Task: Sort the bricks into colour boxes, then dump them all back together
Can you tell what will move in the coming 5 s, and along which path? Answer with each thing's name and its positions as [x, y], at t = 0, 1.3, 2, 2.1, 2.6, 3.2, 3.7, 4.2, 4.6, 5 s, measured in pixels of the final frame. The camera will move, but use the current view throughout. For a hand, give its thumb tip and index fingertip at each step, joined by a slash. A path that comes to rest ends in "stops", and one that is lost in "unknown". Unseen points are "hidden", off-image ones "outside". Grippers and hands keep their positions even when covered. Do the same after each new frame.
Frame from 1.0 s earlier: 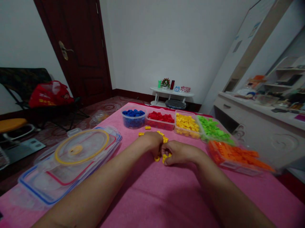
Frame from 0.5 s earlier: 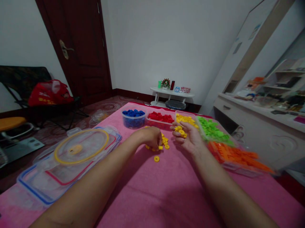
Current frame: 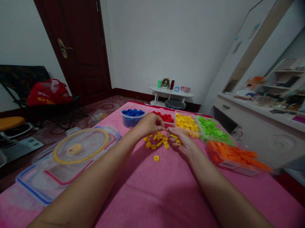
handful of yellow bricks: [175, 138] [192, 118] hidden hidden hidden hidden hidden hidden hidden hidden
handful of yellow bricks: [159, 140] [159, 140] [159, 140] [159, 140] [159, 140] [163, 143] [164, 141] [176, 132] [175, 136] [172, 138]
left hand: [164, 130]/[164, 130] [154, 125]/[154, 126] [158, 137]/[159, 137] [155, 130]/[155, 130] [160, 137]/[162, 138] [158, 148]/[163, 142] [160, 141]/[162, 139] [175, 132]/[179, 128] [142, 138]/[147, 134] [145, 135]/[145, 133]
right hand: [169, 128]/[169, 133] [192, 108]/[189, 113] [163, 142]/[161, 140] [166, 141]/[165, 141] [172, 151]/[171, 145] [168, 148]/[165, 145] [167, 146]/[167, 144] [177, 125]/[173, 127] [167, 133]/[167, 133] [167, 140]/[166, 140]

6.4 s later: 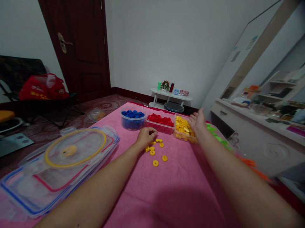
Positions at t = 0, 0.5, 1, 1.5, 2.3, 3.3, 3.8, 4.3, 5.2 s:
handful of yellow bricks: [153, 148] [153, 148] [153, 148] [153, 148] [153, 148] [173, 140] [166, 139] [174, 142] hidden
left hand: [156, 134]/[157, 134] [153, 128]/[152, 128] [153, 128]/[152, 128] [153, 128]/[152, 128] [153, 128]/[152, 128] [155, 130]/[154, 129] [152, 143]/[152, 142] [176, 131]/[177, 126] [158, 135]/[162, 133]
right hand: [202, 109]/[191, 112] [146, 158]/[146, 145] [164, 156]/[162, 153] [152, 165]/[151, 164] [157, 135]/[156, 134] [172, 130]/[168, 131] [162, 137]/[162, 139] [176, 129]/[170, 131] [191, 109]/[186, 113]

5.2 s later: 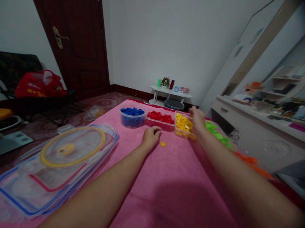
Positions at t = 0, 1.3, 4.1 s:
round yellow-rimmed lid: [73, 145] [73, 145] [135, 111]
left hand: [159, 133]/[162, 131] [157, 132]/[161, 130] [134, 114]/[143, 111]
right hand: [193, 106]/[187, 111] [176, 120]/[179, 119] [162, 144]/[159, 144]

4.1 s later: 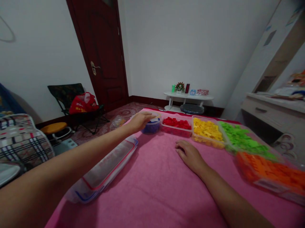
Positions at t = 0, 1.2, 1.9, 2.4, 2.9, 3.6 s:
red-rimmed rectangular lid: [109, 164] [109, 164] [109, 164] [109, 157] [103, 147] [184, 121]
left hand: [150, 121]/[158, 117] [154, 129]/[157, 120] [151, 128]/[157, 118] [123, 171]/[114, 165] [118, 143]/[105, 147] [168, 123]/[171, 123]
right hand: [179, 149]/[176, 149] [179, 149]/[176, 149] [179, 150]/[176, 149] [179, 149]/[176, 149] [179, 149]/[176, 149] [208, 123]/[197, 125]

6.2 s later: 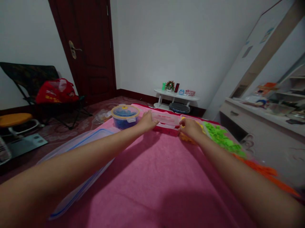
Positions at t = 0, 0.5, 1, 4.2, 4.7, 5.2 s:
red-rimmed rectangular lid: [167, 119] [165, 119] [163, 120] [160, 119] stops
blue-rimmed lid with printed text: [86, 158] [86, 158] [86, 158] hidden [198, 121] [192, 127]
right hand: [181, 129]/[181, 125] [180, 133]/[183, 121] [173, 132]/[176, 124] unknown

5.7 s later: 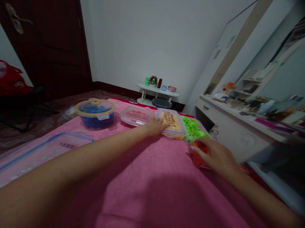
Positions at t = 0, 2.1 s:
clear box of orange bricks: [207, 156] [193, 181]
right hand: [194, 145]/[196, 144] [221, 141]/[225, 145]

